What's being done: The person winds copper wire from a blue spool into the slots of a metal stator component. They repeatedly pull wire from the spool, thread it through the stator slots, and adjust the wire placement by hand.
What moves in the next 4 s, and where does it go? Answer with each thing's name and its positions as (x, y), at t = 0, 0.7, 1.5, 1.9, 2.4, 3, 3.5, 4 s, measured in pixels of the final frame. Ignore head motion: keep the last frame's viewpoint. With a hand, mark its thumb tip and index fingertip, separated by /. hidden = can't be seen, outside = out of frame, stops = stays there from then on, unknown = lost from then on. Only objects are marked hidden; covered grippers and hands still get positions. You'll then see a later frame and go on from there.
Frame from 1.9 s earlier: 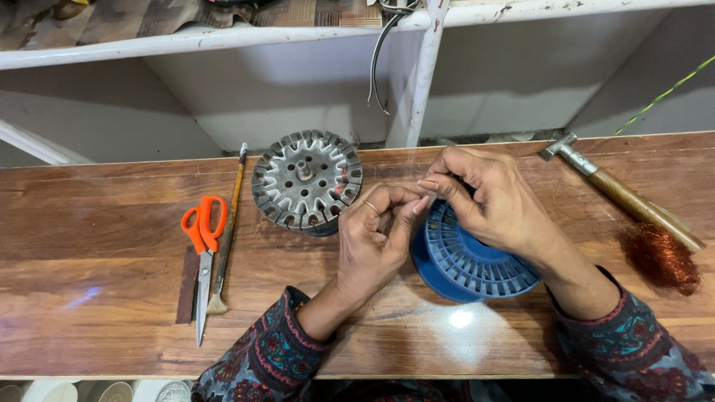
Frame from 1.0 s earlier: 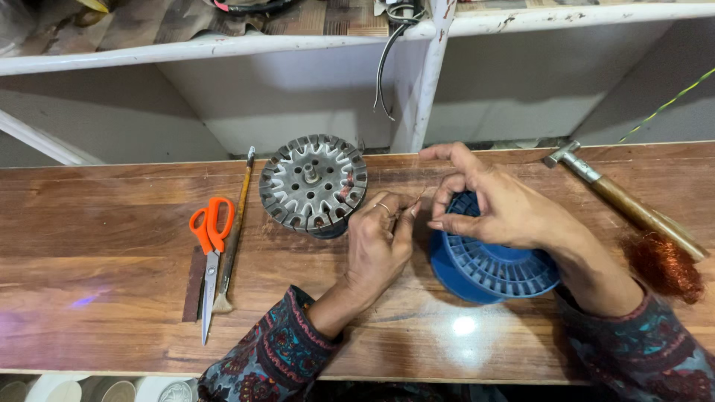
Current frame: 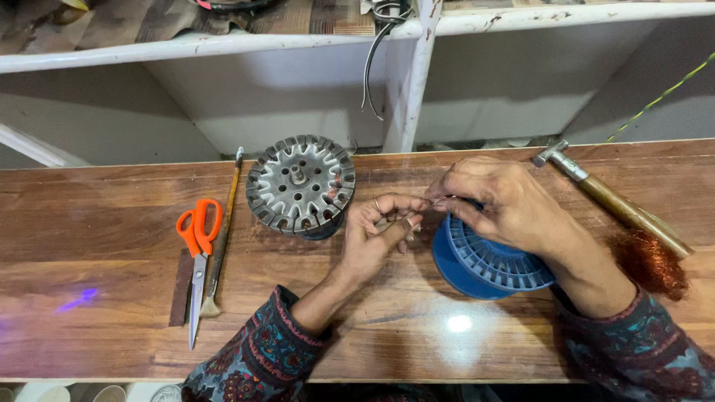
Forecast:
thin copper wire strand: (431, 203) (430, 209) (427, 218) (430, 233) (431, 229) (430, 231) (431, 227) (425, 225)
left hand: (416, 218)/(422, 205) (417, 219)/(424, 208) (415, 221)/(427, 203) (421, 243)/(426, 218) (399, 241)/(420, 220) (418, 231)/(417, 227) (418, 232)/(416, 226) (417, 231)/(408, 232)
right hand: (443, 212)/(441, 193) (457, 209)/(447, 202) (439, 234)/(432, 183) (440, 237)/(426, 192) (444, 232)/(435, 207) (442, 242)/(436, 220) (439, 231)/(438, 222) (437, 238)/(434, 219)

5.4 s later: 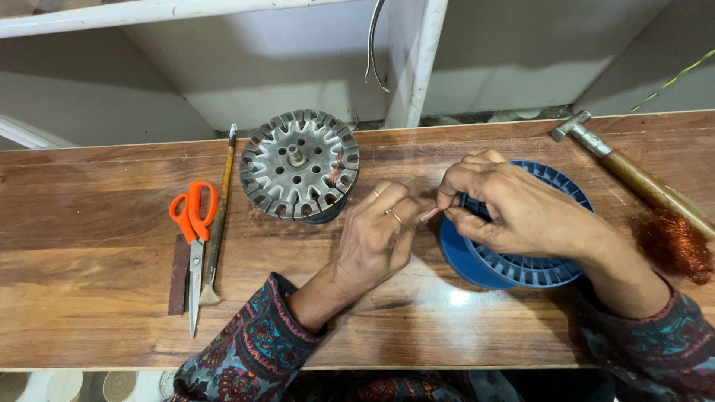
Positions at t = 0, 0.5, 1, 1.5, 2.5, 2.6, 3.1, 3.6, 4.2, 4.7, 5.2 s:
blue spool of copper wire: (517, 229) (517, 229) (517, 229) (517, 229) (517, 229) (517, 229) (517, 229) (517, 229) (531, 224) (576, 186) (576, 186)
slotted metal stator: (299, 164) (299, 164) (299, 164) (299, 164) (299, 164) (299, 164) (299, 164) (299, 164) (299, 164) (308, 159) (335, 166)
thin copper wire strand: (440, 209) (438, 214) (435, 207) (434, 209) (435, 208) (436, 208) (434, 211) (437, 223) (445, 218) (413, 206) (386, 196)
left hand: (412, 216)/(427, 205) (431, 211)/(437, 214) (427, 209)/(432, 211) (428, 211)/(434, 211) (427, 211)/(429, 210) (425, 210)/(426, 207) (424, 212)/(435, 210) (407, 221)/(418, 220) (430, 229)/(427, 217) (278, 124)/(276, 111) (317, 126)/(334, 116)
right hand: (454, 220)/(449, 202) (449, 227)/(450, 204) (445, 221)/(447, 203) (444, 216)/(450, 206) (446, 220)/(439, 203) (448, 220)/(441, 203) (446, 219)/(450, 206) (452, 227)/(449, 215) (462, 224)/(464, 210) (414, 190)/(410, 136) (396, 204)/(396, 206)

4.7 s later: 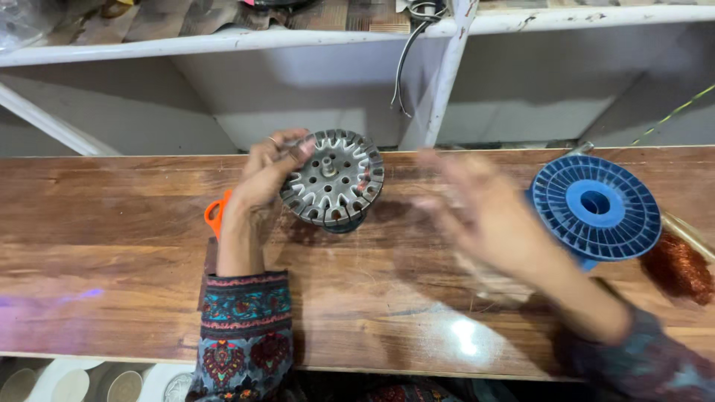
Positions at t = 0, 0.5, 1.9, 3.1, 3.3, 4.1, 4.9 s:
slotted metal stator: (332, 175) (356, 183) (362, 183) stops
thin copper wire strand: (428, 221) (403, 211) (418, 270) (413, 234) (438, 246) (400, 239) (448, 216)
left hand: (309, 142)/(307, 131) (343, 146)/(358, 137) (337, 146)/(364, 130) stops
right hand: (430, 205)/(428, 157) (412, 219)/(412, 221) (437, 278)/(461, 268) (431, 235)/(417, 246) (455, 242)/(438, 255) (411, 245)/(392, 250) (464, 217)/(451, 233)

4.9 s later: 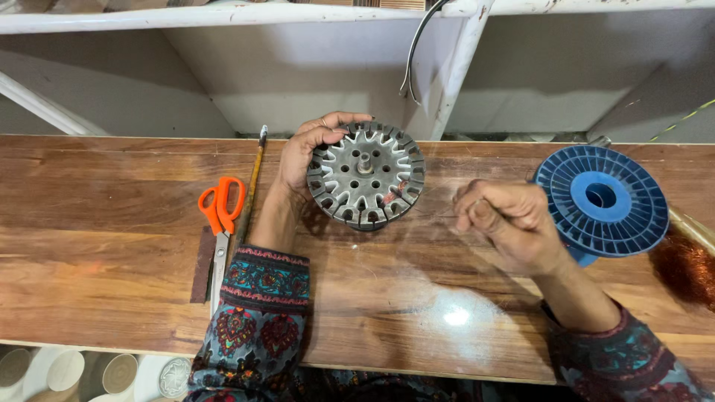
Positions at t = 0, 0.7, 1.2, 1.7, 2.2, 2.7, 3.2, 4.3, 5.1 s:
thin copper wire strand: (456, 212) (458, 211) (402, 231) (405, 246) (428, 244) (419, 229) (439, 263) hidden hidden
right hand: (473, 215)/(458, 230) (523, 221)/(522, 245) (418, 234)/(405, 236) (420, 258)/(399, 256) (448, 246)/(435, 240) (436, 224)/(424, 230) (487, 251)/(479, 268) (472, 229)/(460, 192) (421, 267)/(401, 253)

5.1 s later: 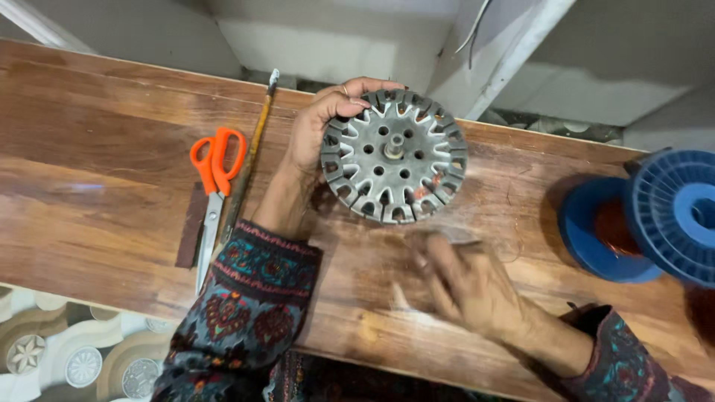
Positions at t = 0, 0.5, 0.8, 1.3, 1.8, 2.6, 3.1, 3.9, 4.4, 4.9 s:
slotted metal stator: (393, 156) (385, 140) stops
thin copper wire strand: hidden (470, 179) (517, 227) (469, 213) (423, 200) (508, 166) (439, 195) (432, 229) (426, 211) (418, 191)
left hand: (355, 106)/(398, 90) (352, 96)/(390, 80) stops
right hand: (429, 260)/(409, 241) (494, 187)/(476, 189) (516, 197)/(500, 205) (552, 171)/(553, 134) (439, 208)/(433, 197) (549, 188)/(532, 177) (457, 213)/(465, 172) (479, 245)/(455, 245) (593, 141)/(605, 124) (445, 194)/(449, 190)

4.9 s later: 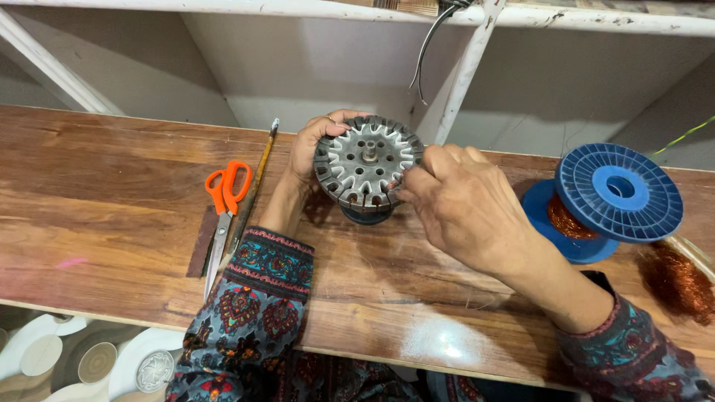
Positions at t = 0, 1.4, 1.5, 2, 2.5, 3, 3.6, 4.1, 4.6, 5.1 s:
slotted metal stator: (369, 161) (369, 160) (367, 160) (369, 160) (368, 160) (369, 161) (370, 161) (372, 162) (380, 165) (397, 168)
thin copper wire strand: (395, 192) (400, 188) (394, 194) (462, 157) (408, 176) (398, 211) (429, 228) (448, 212) (535, 157) (535, 157)
left hand: (339, 128)/(369, 117) (339, 127)/(368, 117) (339, 128)/(368, 117) (339, 126)/(369, 116) (339, 127)/(368, 118) (339, 127)/(368, 116) (339, 127)/(368, 117) (344, 124)/(362, 101) (403, 139)/(395, 114) (421, 148)/(429, 121)
right hand: (417, 192)/(420, 189) (413, 198)/(417, 188) (405, 206)/(417, 204) (476, 162)/(477, 172) (424, 189)/(419, 167) (409, 233)/(411, 231) (472, 230)/(442, 233) (462, 216)/(456, 208) (380, 253)/(402, 148) (394, 242)/(389, 181)

